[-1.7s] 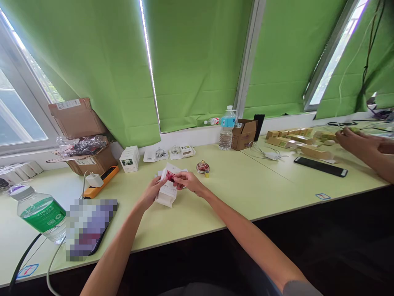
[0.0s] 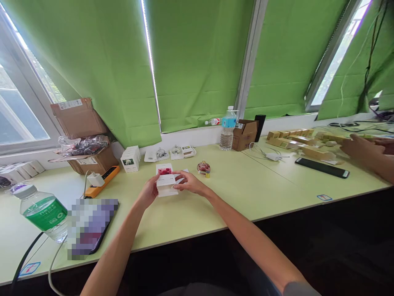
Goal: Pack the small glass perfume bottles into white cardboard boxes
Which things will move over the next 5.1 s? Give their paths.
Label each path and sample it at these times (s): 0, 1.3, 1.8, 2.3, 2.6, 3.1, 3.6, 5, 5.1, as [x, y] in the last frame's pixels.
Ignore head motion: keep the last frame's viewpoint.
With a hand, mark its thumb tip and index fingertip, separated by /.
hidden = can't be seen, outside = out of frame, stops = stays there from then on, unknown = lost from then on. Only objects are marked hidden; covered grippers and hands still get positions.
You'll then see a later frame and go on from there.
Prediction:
white perfume box with red picture: [166, 180] [168, 180] [171, 176] [174, 177] [174, 177] [172, 177] [171, 176] [166, 175] [165, 175]
left hand: [161, 174]/[167, 175] [163, 176]/[170, 177] [163, 177]/[163, 168] [167, 184]/[170, 171] [167, 184]/[170, 171] [167, 182]/[169, 171] [167, 182]/[167, 172] [165, 178]/[161, 169] [164, 178]/[160, 169]
right hand: [176, 188]/[173, 174] [175, 188]/[172, 174] [177, 180]/[176, 169] [179, 180]/[177, 170] [179, 180]/[177, 170] [178, 182]/[176, 170] [178, 185]/[175, 171] stops

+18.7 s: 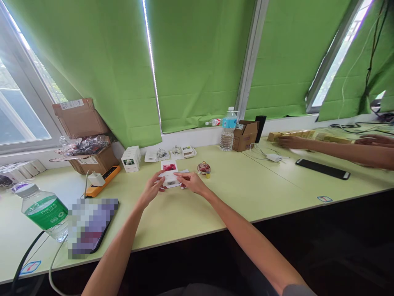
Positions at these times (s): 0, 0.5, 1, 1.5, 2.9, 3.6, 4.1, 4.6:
white perfume box with red picture: [170, 173] [169, 172] [169, 172] [172, 171] [169, 179] [164, 174] [153, 171] [145, 176]
left hand: [165, 177]/[166, 171] [166, 180]/[163, 171] [166, 180]/[164, 171] [168, 181]/[168, 174] [169, 181]/[171, 176] [164, 175]/[161, 174] [158, 175]/[149, 173] [152, 177]/[140, 178]
right hand: [178, 179]/[175, 174] [179, 180]/[176, 169] [178, 181]/[177, 172] [178, 180]/[176, 180] [175, 184]/[172, 185] [175, 185]/[172, 185] [178, 185]/[175, 184] [179, 185]/[176, 185]

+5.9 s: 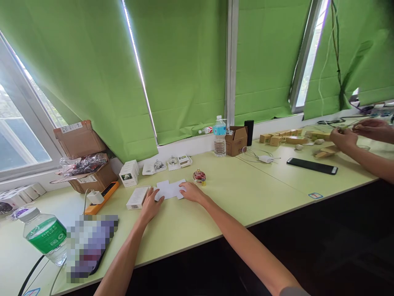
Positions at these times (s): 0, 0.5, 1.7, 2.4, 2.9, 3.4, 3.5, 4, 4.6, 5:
flat white die-cut cardboard sheet: [170, 190] [171, 189] [168, 191] [171, 193] [174, 193] [177, 199] [177, 199] [177, 201] [176, 210] [169, 215]
left hand: [162, 197]/[159, 191] [163, 195]/[160, 190] [162, 197]/[160, 191] [162, 198]/[158, 189] [163, 198]/[161, 191] [168, 203]/[166, 193] [169, 203]/[166, 193] [169, 203]/[165, 191] [160, 198]/[165, 190] [163, 194]/[166, 188]
right hand: [182, 192]/[179, 186] [181, 195]/[180, 194] [179, 191]/[179, 189] [184, 191]/[180, 185] [184, 189]/[181, 186] [177, 191]/[176, 182] [177, 192]/[176, 181] [176, 193]/[174, 190] [176, 191]/[173, 182] [174, 193]/[171, 193]

